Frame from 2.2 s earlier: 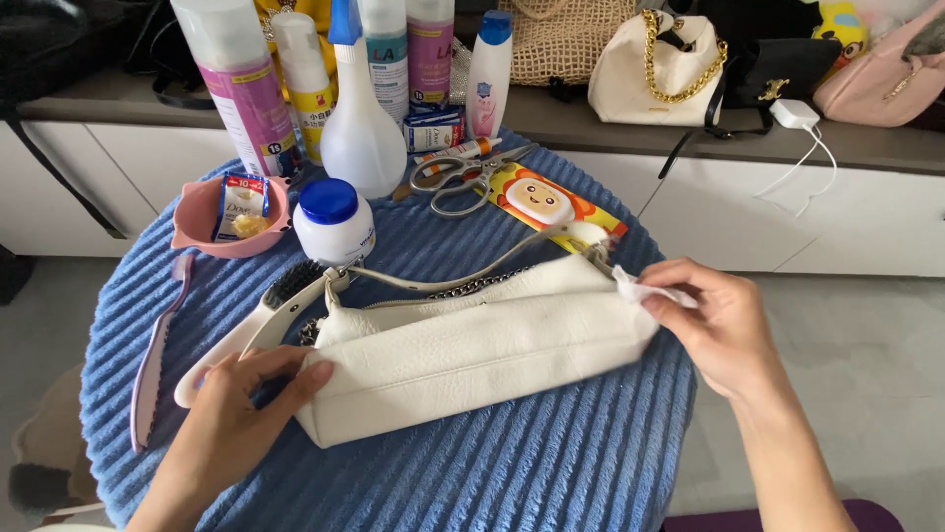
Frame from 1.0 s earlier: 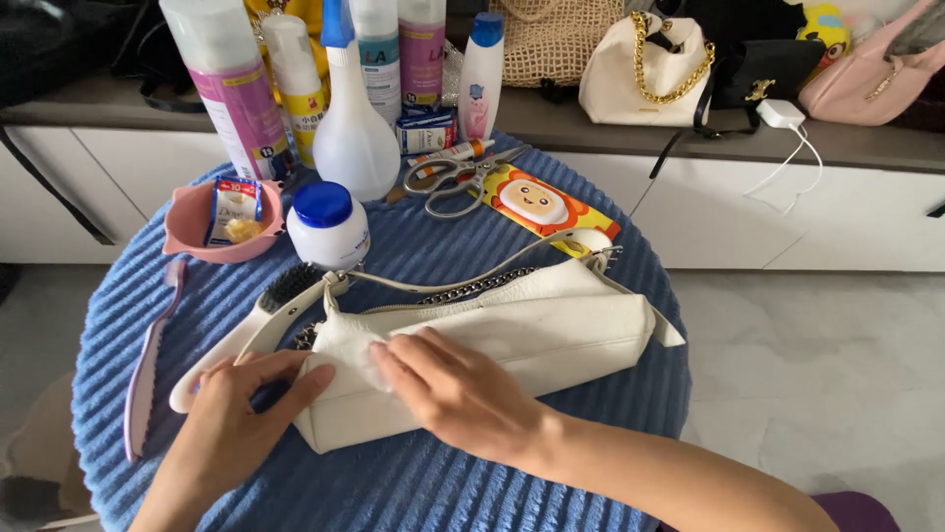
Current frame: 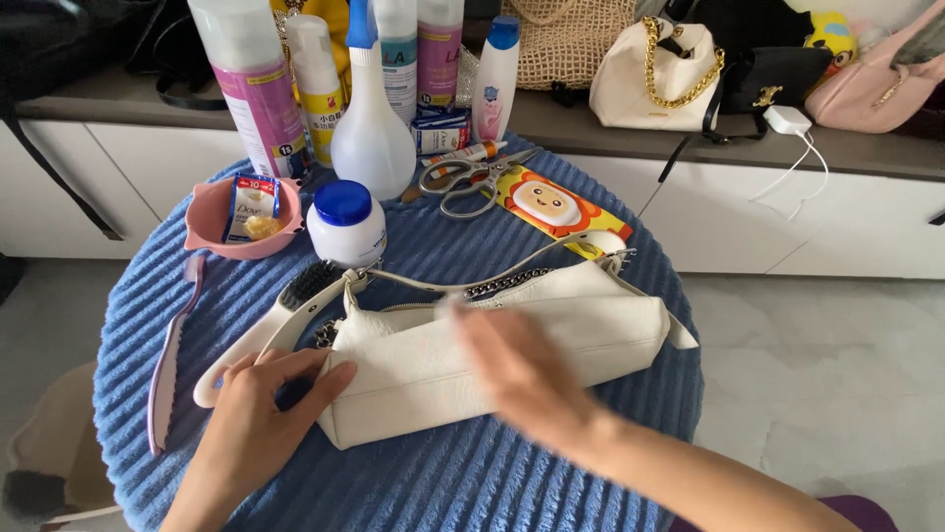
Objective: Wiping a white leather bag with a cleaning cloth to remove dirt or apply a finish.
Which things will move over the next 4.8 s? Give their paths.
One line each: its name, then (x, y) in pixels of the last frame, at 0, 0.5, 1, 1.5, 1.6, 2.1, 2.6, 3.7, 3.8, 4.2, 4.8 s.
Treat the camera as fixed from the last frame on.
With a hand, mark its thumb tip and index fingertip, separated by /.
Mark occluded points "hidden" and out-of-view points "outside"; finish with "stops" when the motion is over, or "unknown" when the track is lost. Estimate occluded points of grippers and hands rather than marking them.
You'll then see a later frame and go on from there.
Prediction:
small white cleaning wipe: (452, 313) (598, 291) (578, 305) (649, 318) (654, 348) (636, 334) (581, 322) (515, 334) (517, 331) (506, 334) (435, 357)
left hand: (349, 371)/(348, 365) (350, 372)/(348, 366) (351, 372)/(348, 363) (342, 370)/(338, 368) (342, 373)/(337, 368) (342, 372)/(337, 367) (342, 372)/(337, 363) (356, 396)/(351, 355) (365, 396)/(361, 354) (405, 374)/(409, 355) (403, 357)/(403, 352)
right hand: (454, 336)/(453, 339) (624, 292)/(596, 261) (589, 314)/(573, 310) (681, 339)/(670, 311) (674, 361)/(657, 336) (659, 368)/(633, 319) (605, 338)/(571, 294) (524, 338)/(500, 316) (523, 340)/(504, 323) (514, 347)/(487, 344) (462, 355)/(420, 345)

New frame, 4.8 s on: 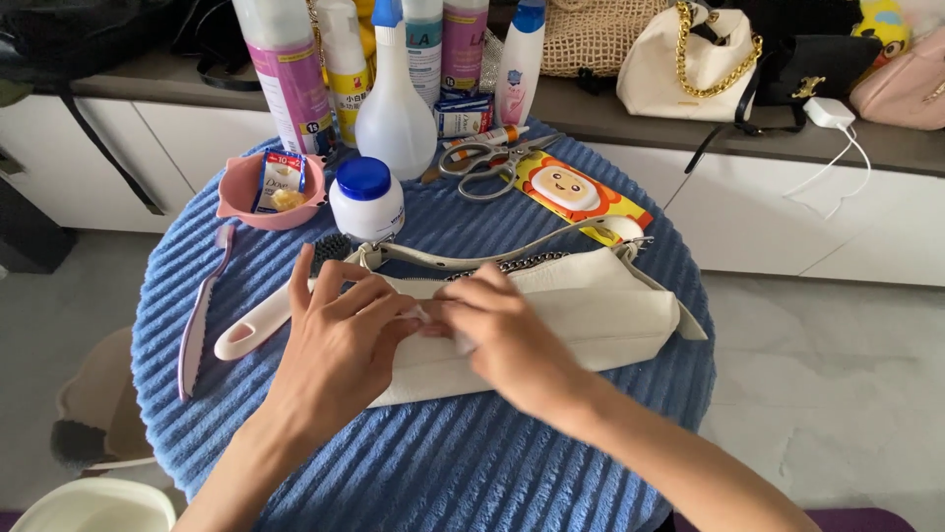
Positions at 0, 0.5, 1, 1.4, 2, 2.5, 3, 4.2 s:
small white cleaning wipe: (443, 325) (523, 312) (680, 269) (323, 362) (555, 376) (428, 396) (551, 387) (630, 372)
left hand: (412, 322)/(412, 318) (414, 326)/(409, 322) (386, 342)/(381, 322) (336, 412)/(319, 358) (339, 385)/(329, 365) (339, 390)/(332, 360) (331, 385)/(319, 354) (331, 386)/(319, 357)
right hand: (470, 325)/(429, 312) (531, 321)/(529, 307) (663, 287)/(653, 285) (369, 352)/(339, 336) (606, 384)/(548, 376) (493, 392)/(458, 376) (584, 378)/(535, 379) (661, 356)/(613, 349)

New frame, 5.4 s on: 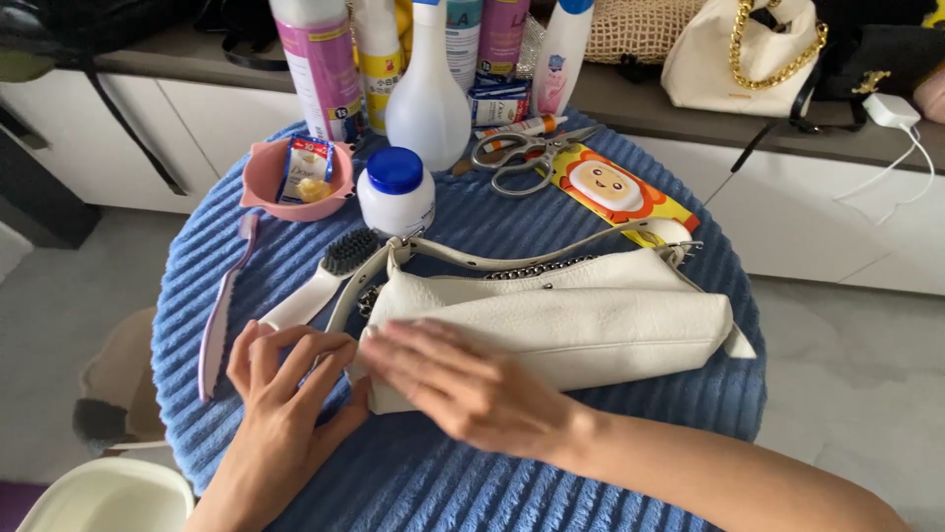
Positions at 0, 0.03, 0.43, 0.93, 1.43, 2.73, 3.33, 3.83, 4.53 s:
white leather shoulder bag: (543, 328) (546, 329) (528, 336) (534, 330) (521, 337) (537, 340) (533, 354) (547, 353) (542, 348)
small white cleaning wipe: (359, 362) (378, 354) (649, 321) (390, 392) hidden (505, 223) (487, 193) (613, 235) (448, 264)
left hand: (370, 389)/(362, 356) (368, 386)/(361, 356) (367, 391)/(360, 359) (362, 387)/(354, 361) (355, 395)/(346, 360) (403, 260)/(363, 270) (437, 291)/(385, 195) (448, 295)/(422, 253) (434, 337)/(428, 273)
right hand: (412, 383)/(381, 367) (429, 372)/(393, 361) (663, 342)/(639, 306) (436, 397)/(412, 385) (721, 396)/(663, 387) (522, 188)/(511, 190) (491, 210)/(471, 203) (560, 218)/(548, 193) (461, 235)/(477, 289)

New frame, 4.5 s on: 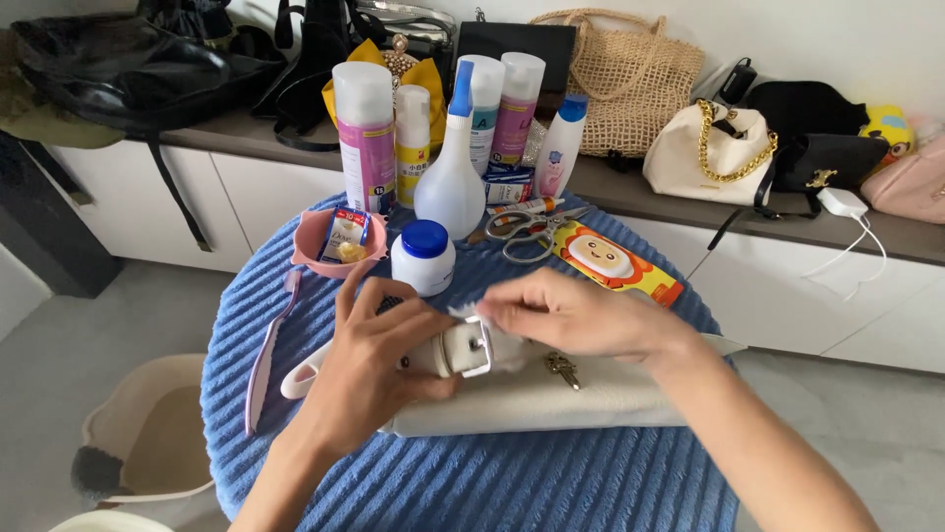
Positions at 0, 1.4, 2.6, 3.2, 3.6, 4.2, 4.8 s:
white leather shoulder bag: (549, 384) (560, 387) (560, 395) (566, 412) (580, 464) (569, 460) (553, 450)
small white cleaning wipe: (475, 313) (688, 266) (564, 361) (661, 347) (605, 356) (593, 353) (715, 302)
left hand: (458, 376)/(457, 321) (435, 386)/(429, 342) (440, 387)/(430, 343) (447, 383)/(437, 324) (574, 451)/(531, 339) (502, 382)/(456, 358) (460, 340)/(416, 314)
right hand: (488, 290)/(496, 335) (680, 296)/(666, 300) (552, 369)/(565, 382) (645, 353)/(658, 375) (596, 361)/(614, 365) (594, 368)/(590, 378) (712, 307)/(697, 328)

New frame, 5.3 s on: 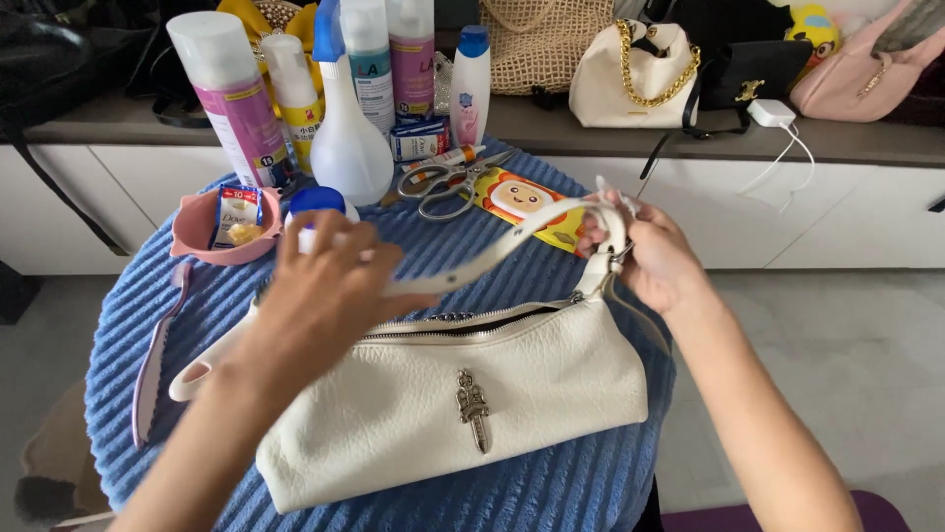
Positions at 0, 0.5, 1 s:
small white cleaning wipe: (617, 204) (598, 181) (631, 172)
left hand: (432, 305)/(389, 267) (613, 267)/(550, 285) (560, 268)/(531, 266)
right hand: (609, 194)/(588, 203) (584, 177)/(571, 168) (629, 157)/(625, 149)

